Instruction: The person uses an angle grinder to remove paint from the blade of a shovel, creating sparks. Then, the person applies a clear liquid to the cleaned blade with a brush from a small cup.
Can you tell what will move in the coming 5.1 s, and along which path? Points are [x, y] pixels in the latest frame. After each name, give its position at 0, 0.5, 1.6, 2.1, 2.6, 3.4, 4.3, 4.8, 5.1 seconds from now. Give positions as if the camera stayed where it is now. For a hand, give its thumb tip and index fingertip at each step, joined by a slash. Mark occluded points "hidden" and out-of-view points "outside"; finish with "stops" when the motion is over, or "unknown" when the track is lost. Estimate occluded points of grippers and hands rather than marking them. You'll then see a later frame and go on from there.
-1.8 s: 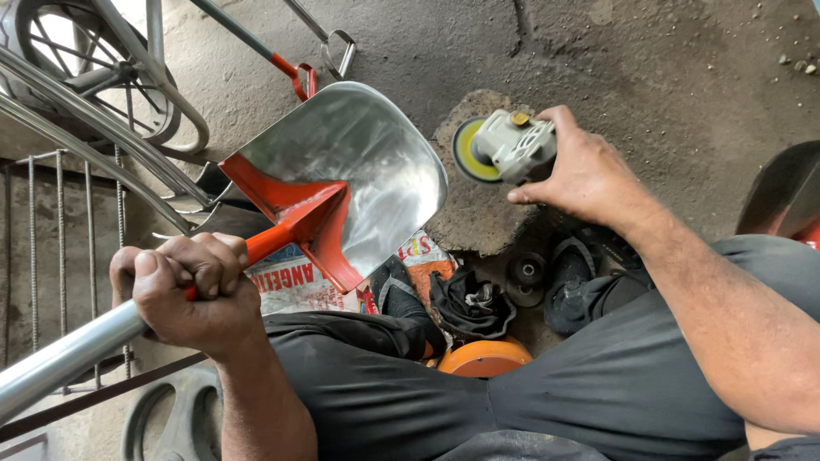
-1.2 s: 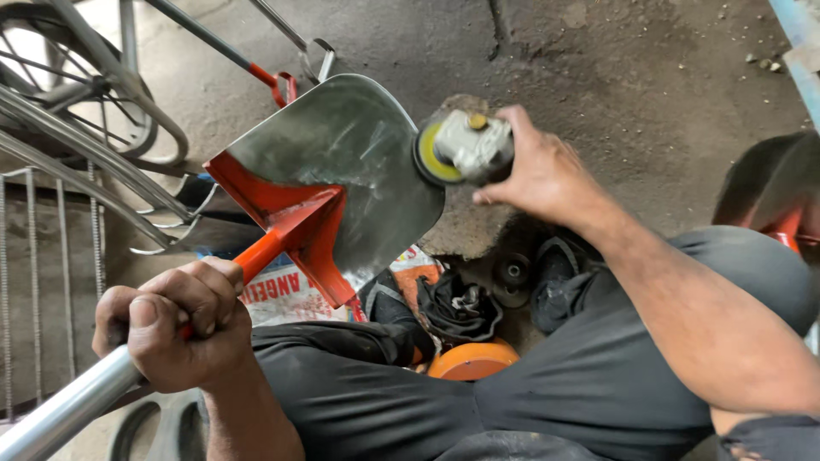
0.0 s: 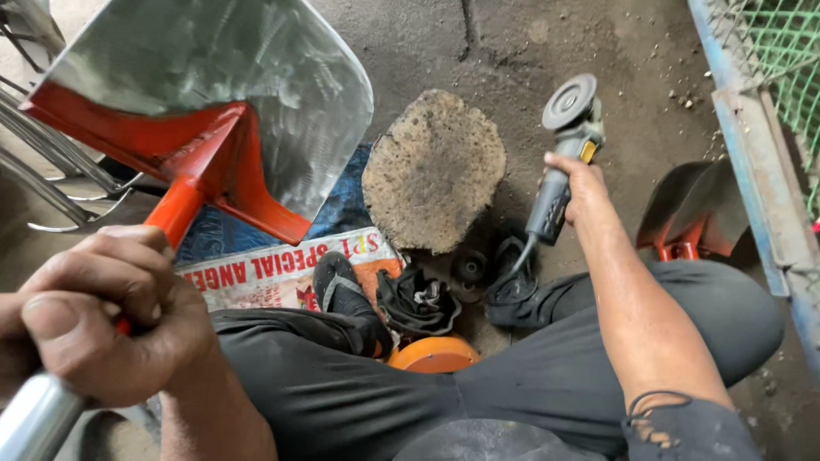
steel shovel with orange socket: [192, 186] [211, 173] [299, 129] [321, 153] [416, 220] [418, 223] [358, 182] [366, 189] [371, 194]
angle grinder: [562, 164] [535, 184] [500, 190] [507, 201] stops
left hand: [54, 299]/[110, 322] [78, 286]/[114, 321] [156, 216]/[182, 238] [245, 209]/[265, 235] [374, 319]/[368, 334] [446, 399]/[432, 392] [325, 294]/[309, 275] unknown
right hand: [547, 155]/[550, 161] [514, 181]/[520, 184] [510, 180]/[522, 186] [664, 72]/[670, 73] [390, 244]/[342, 256] [375, 255]/[374, 258] outside outside outside

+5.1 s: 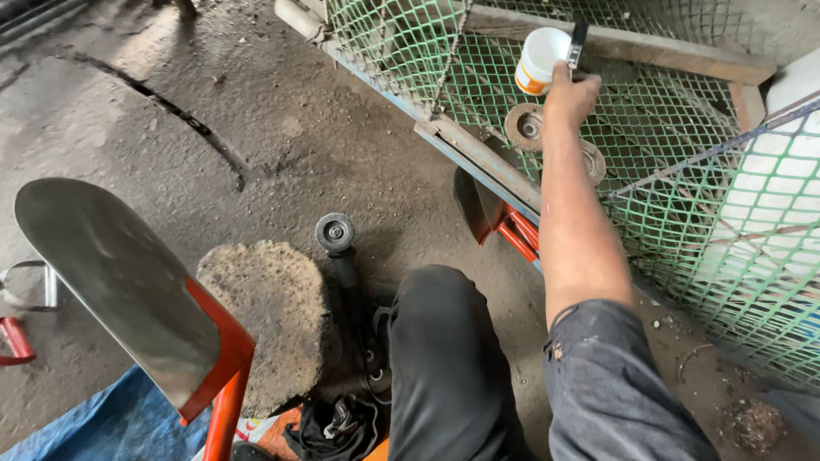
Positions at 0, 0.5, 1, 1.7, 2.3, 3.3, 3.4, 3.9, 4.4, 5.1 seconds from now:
steel shovel with orange socket: [202, 365] [208, 371] [156, 413] [128, 438] outside outside outside outside outside outside
small paintbrush with cream handle: [574, 54] [552, 58] [291, 245] [250, 281] [263, 277] [252, 247] [278, 232] [250, 268] [242, 297] [236, 265]
small white plastic cup: [543, 60] [519, 86] [292, 289] [233, 322] [244, 334] [151, 381] stops
right hand: [564, 42]/[585, 57] [544, 103]/[545, 77] [310, 253]/[301, 236] [258, 292]/[257, 273] [272, 284]/[279, 263] [276, 240]/[272, 232] [283, 225]/[283, 217] [249, 254]/[254, 243] [240, 296]/[245, 285] [246, 245]/[247, 240]

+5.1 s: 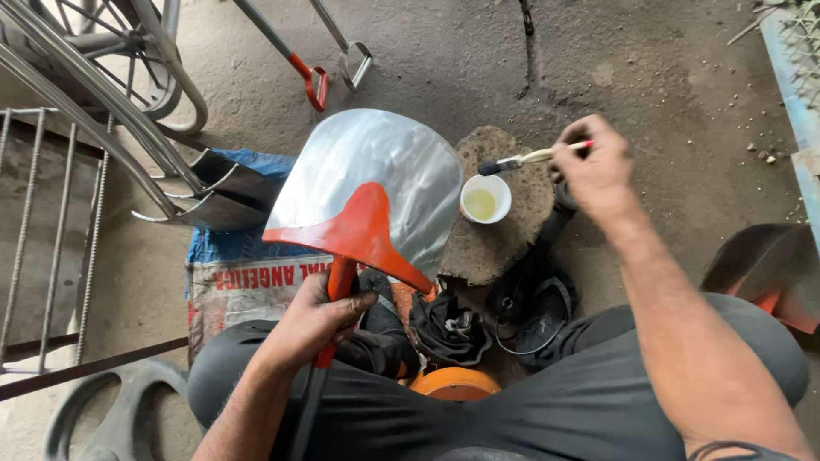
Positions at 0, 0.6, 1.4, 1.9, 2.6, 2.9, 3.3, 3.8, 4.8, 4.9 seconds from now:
steel shovel with orange socket: [348, 251] [346, 256] [369, 278] [358, 275] [400, 289] [419, 293] [428, 297] stops
small paintbrush with cream handle: [534, 156] [513, 190] [516, 176] [522, 224] [509, 158] [506, 149] [482, 167] [445, 198] [436, 219] [479, 149]
left hand: [372, 296]/[357, 311] [373, 301]/[354, 310] [391, 326]/[381, 327] [383, 326]/[371, 325] [414, 336]/[414, 319] [430, 342]/[433, 320] [435, 343]/[440, 315] [435, 341]/[444, 316] [439, 351]/[442, 330] [438, 349]/[442, 330]
right hand: [555, 147]/[561, 143] [540, 185]/[543, 181] [542, 172]/[542, 174] [562, 200]/[559, 195] [532, 151]/[532, 147] [528, 144]/[528, 146] [515, 147]/[510, 148] [480, 191]/[474, 185] [471, 209]/[463, 202] [497, 160]/[496, 155]

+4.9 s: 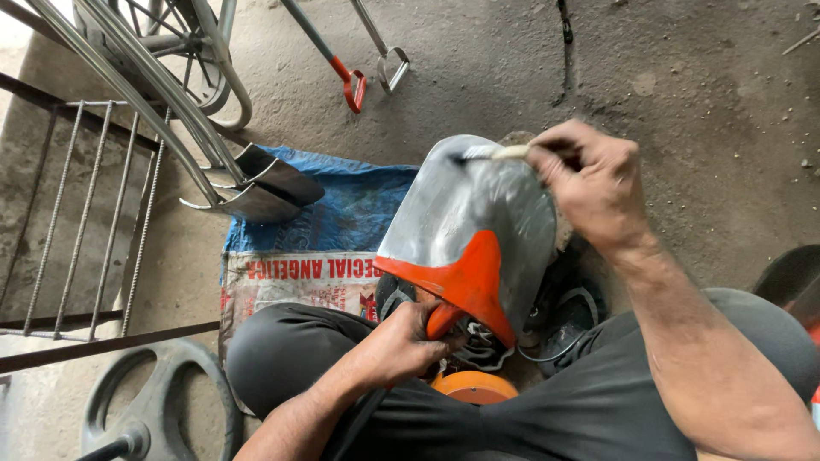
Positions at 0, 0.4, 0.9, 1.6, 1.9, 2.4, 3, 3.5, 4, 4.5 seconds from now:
steel shovel with orange socket: [455, 296] [451, 295] [459, 295] [459, 292] [456, 294] [453, 294] [444, 290] [443, 293] [424, 284] [391, 273]
small paintbrush with cream handle: [510, 152] [506, 163] [481, 214] [471, 184] [488, 165] [498, 141] [487, 220] [503, 220] [565, 156] [523, 248]
left hand: [460, 345]/[463, 327] [459, 342]/[467, 314] [463, 343]/[470, 314] [459, 337]/[461, 320] [464, 337]/[466, 317] [455, 343]/[459, 320] [455, 338]/[463, 311] [453, 338]/[459, 314] [438, 342]/[438, 330] [410, 326]/[413, 312]
right hand: [527, 163]/[526, 159] [528, 162]/[527, 163] [515, 212]/[511, 204] [500, 181]/[499, 177] [508, 168]/[510, 165] [517, 149]/[520, 146] [515, 222]/[512, 211] [536, 206]/[533, 201] [589, 157]/[593, 154] [561, 242]/[554, 236]

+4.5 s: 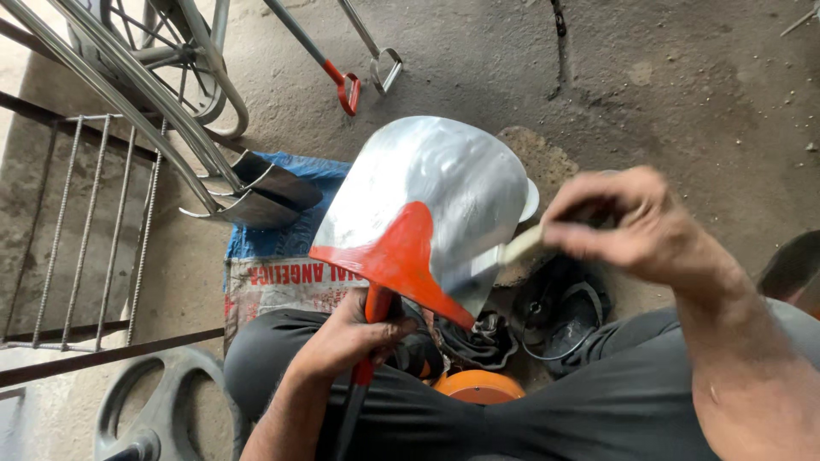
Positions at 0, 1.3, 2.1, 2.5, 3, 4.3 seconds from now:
steel shovel with orange socket: [387, 275] [364, 258] [361, 256] [352, 261] [355, 277] [381, 291]
small paintbrush with cream handle: [519, 246] [556, 159] [523, 189] [548, 168] [562, 144] [559, 149]
left hand: [408, 328]/[411, 314] [388, 302]/[384, 281] [384, 282]/[381, 280] [377, 290]/[371, 298] [381, 307]/[381, 307] [402, 327]/[408, 312]
right hand: [557, 238]/[549, 233] [571, 153]/[576, 145] [528, 186]/[533, 184] [562, 161]/[565, 154] [584, 145]/[592, 140] [584, 146]/[585, 141]

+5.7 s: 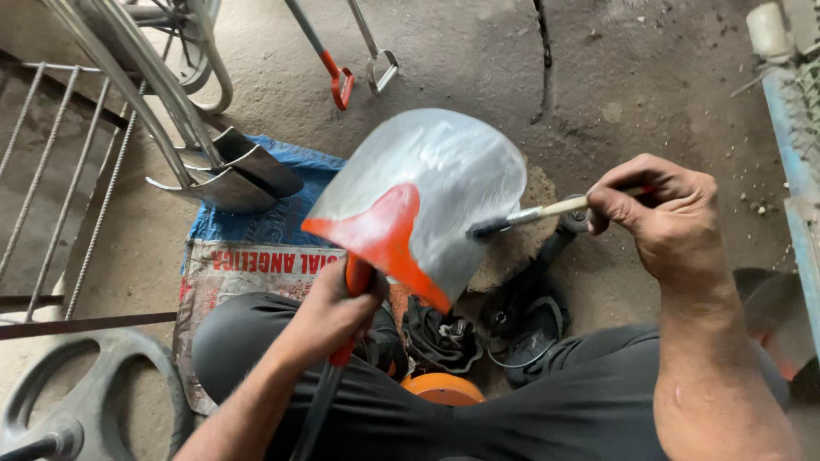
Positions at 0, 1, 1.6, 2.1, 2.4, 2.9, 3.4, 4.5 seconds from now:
steel shovel with orange socket: [365, 250] [402, 242] [412, 242] [411, 265] [422, 276] [427, 279] [414, 273] [393, 258]
small paintbrush with cream handle: [559, 207] [613, 165] [564, 201] [557, 180] [555, 173] [547, 243] [570, 189] [585, 170]
left hand: [375, 296]/[380, 289] [417, 269]/[418, 255] [437, 267]/[429, 270] [434, 292]/[426, 302] [448, 303]/[448, 306] [446, 312]/[450, 313] [435, 302]/[430, 303] [415, 281]/[407, 291]
right hand: [600, 195]/[600, 195] [651, 153]/[650, 159] [594, 198]/[594, 182] [584, 183]/[592, 171] [580, 174]/[587, 163] [582, 248]/[577, 233] [593, 187]/[597, 179] [608, 166]/[620, 156]

